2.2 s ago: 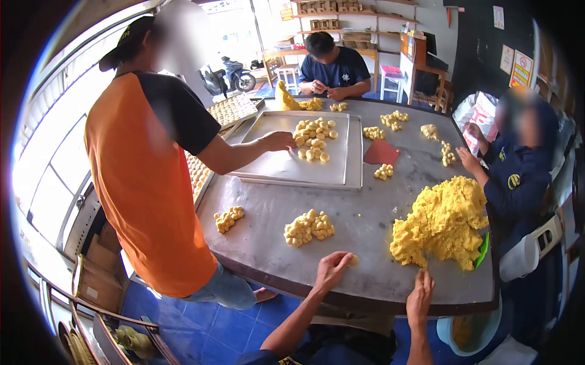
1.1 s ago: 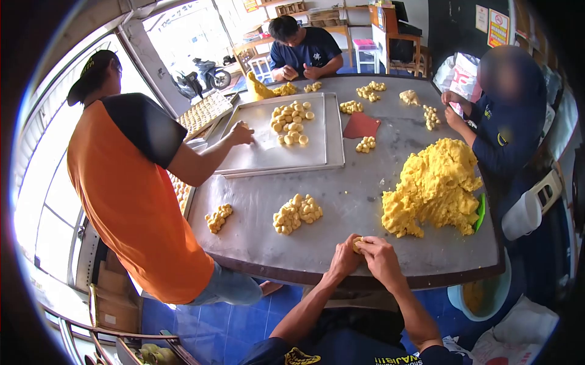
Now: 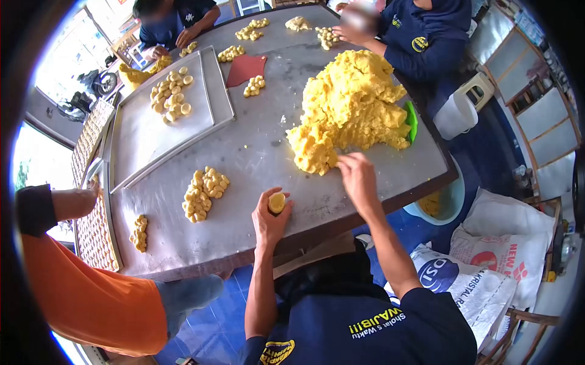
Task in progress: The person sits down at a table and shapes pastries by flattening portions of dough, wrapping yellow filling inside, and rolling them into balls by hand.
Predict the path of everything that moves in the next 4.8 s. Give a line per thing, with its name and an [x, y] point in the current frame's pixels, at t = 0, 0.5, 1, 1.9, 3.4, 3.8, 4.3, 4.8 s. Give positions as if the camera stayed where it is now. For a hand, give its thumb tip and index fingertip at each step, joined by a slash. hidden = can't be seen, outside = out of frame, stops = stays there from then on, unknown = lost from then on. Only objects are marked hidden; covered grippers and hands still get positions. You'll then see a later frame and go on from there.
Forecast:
small pale dough piece: [277, 203] [278, 205] [272, 207] [259, 210] hidden hidden hidden hidden
small pale dough piece: hidden hidden hidden hidden hidden hidden [259, 204] [276, 198]
left hand: [294, 201]/[283, 193] [295, 202]/[282, 196] [280, 194]/[285, 204] [269, 201]/[267, 199] [211, 167]/[205, 157] [267, 209]/[256, 207] [260, 177]/[250, 169] [261, 202]/[254, 197]
right hand: [341, 163]/[340, 157] [329, 180]/[325, 175] [320, 165]/[324, 144] [338, 168]/[339, 163] [338, 166]/[343, 150] [333, 176]/[336, 157] [347, 171]/[347, 157] [345, 170]/[342, 164]

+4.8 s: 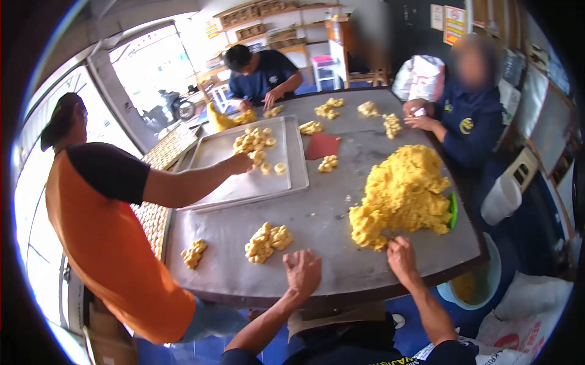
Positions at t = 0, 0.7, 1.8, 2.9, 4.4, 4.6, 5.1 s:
small pale dough piece: [332, 262] [350, 260] [327, 274] [327, 251] [270, 193] [275, 189] [275, 189]
left hand: [316, 261]/[311, 256] [354, 252]/[356, 248] [346, 269]/[341, 260] [317, 250]/[324, 248] [282, 233]/[280, 219] [288, 237]/[288, 230] [314, 256]/[309, 250]
right hand: [391, 248]/[389, 243] [364, 259]/[362, 248] [335, 267]/[333, 256] [381, 250]/[384, 243] [385, 244]/[389, 232] [389, 250]/[389, 233] [382, 247]/[380, 243]

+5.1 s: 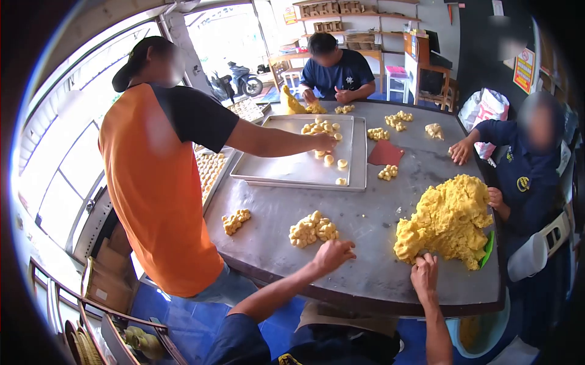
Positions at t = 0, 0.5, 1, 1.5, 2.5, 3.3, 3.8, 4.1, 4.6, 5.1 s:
small pale dough piece: hidden hidden hidden [354, 263] [371, 265] [370, 271] [373, 274] [367, 272] [358, 268] [349, 263]
left hand: [355, 255]/[351, 248] [377, 248]/[370, 233] [371, 248]/[368, 237] [353, 261]/[350, 256] [375, 271]/[373, 262] [380, 277]/[376, 267] [384, 277]/[378, 270] [375, 252]/[375, 270] [357, 262]/[357, 263] [349, 235]/[347, 239]
right hand: [418, 265]/[416, 260] [425, 266]/[429, 252] [426, 264]/[427, 254] [416, 280]/[417, 265] [374, 270]/[372, 264] [370, 269]/[374, 252] [377, 270]/[380, 253] [408, 252]/[418, 236] [420, 274]/[423, 268] [423, 262]/[425, 264]

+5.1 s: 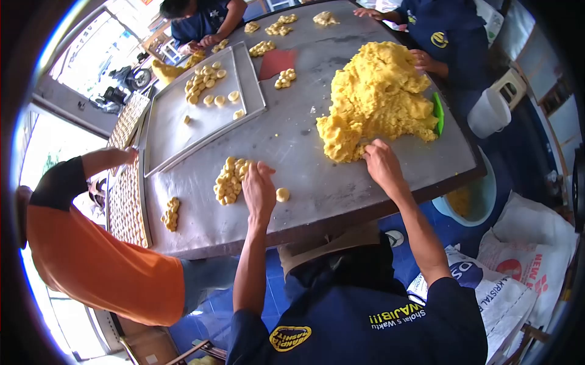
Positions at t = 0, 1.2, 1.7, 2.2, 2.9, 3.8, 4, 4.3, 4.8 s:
small pale dough piece: hidden hidden hidden [284, 197] [287, 191] [305, 193] [301, 197] [301, 194] [301, 190]
left hand: [265, 166]/[266, 170] [224, 167]/[223, 168] [288, 165]/[274, 161] [295, 163]/[285, 155] [282, 192]/[277, 188] [312, 192]/[303, 186] [316, 194]/[308, 186] [320, 194]/[311, 187] [318, 188]/[305, 187]
right hand: [365, 154]/[369, 155] [365, 170]/[364, 153] [363, 165]/[364, 166] [375, 168]/[372, 155] [376, 177]/[376, 156] [306, 200]/[300, 192] [301, 196]/[295, 185] [305, 191]/[297, 170] [367, 159]/[364, 154]

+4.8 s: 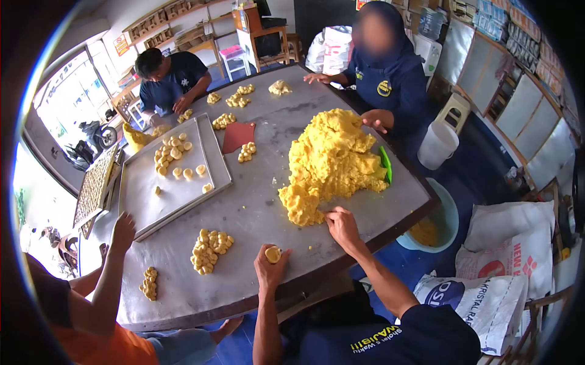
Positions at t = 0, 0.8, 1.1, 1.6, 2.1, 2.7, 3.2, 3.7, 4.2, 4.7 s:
small pale dough piece: [272, 255] [267, 248] [264, 245] [262, 257] [260, 259] hidden hidden hidden hidden hidden
left hand: [288, 251]/[277, 252] [280, 245]/[283, 252] [264, 240]/[273, 241] [260, 252]/[257, 249] [251, 234]/[245, 233] [228, 246]/[232, 235] [250, 253]/[247, 245] [263, 233]/[252, 232] [256, 237]/[248, 236] [254, 258]/[251, 256]
right hand: [328, 219]/[324, 215] [307, 221]/[305, 195] [317, 219]/[319, 210] [326, 225]/[322, 214] [328, 220]/[321, 204] [327, 220]/[321, 209] [337, 218]/[334, 201] [331, 215]/[328, 209] [339, 222]/[335, 211] [345, 233]/[337, 218]

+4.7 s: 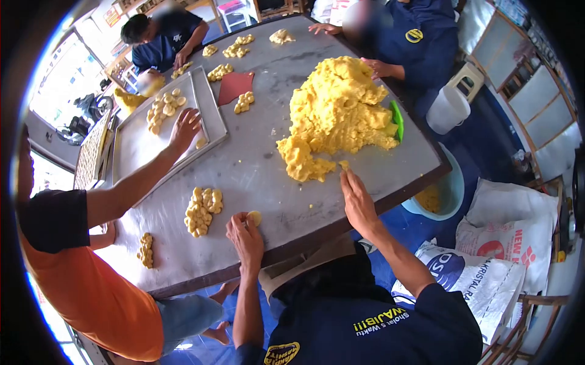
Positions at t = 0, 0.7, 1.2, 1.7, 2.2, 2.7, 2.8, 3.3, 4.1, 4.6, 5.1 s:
small pale dough piece: [254, 218] [265, 212] [278, 212] [285, 215] [267, 213] [262, 216] [258, 218] [258, 218] hidden hidden hidden
pinch of yellow filling: hidden [288, 208] [275, 209] hidden hidden hidden hidden hidden hidden hidden hidden
left hand: [250, 218]/[247, 216] [252, 210]/[263, 210] [284, 211]/[277, 206] [294, 216]/[286, 210] [256, 208]/[268, 208] [261, 214]/[254, 209] [253, 213]/[249, 208] [251, 195]/[242, 184] [223, 199]/[220, 190] [265, 214]/[252, 209] [254, 189]/[244, 185]
right hand: [350, 192]/[342, 175] [296, 212]/[285, 202] [282, 216]/[274, 208] [282, 215]/[274, 196] [343, 159]/[347, 157] [314, 170]/[319, 156] [312, 170]/[316, 158] [317, 173]/[318, 156] [334, 177]/[329, 160] [329, 171]/[324, 161] [341, 171]/[336, 155]

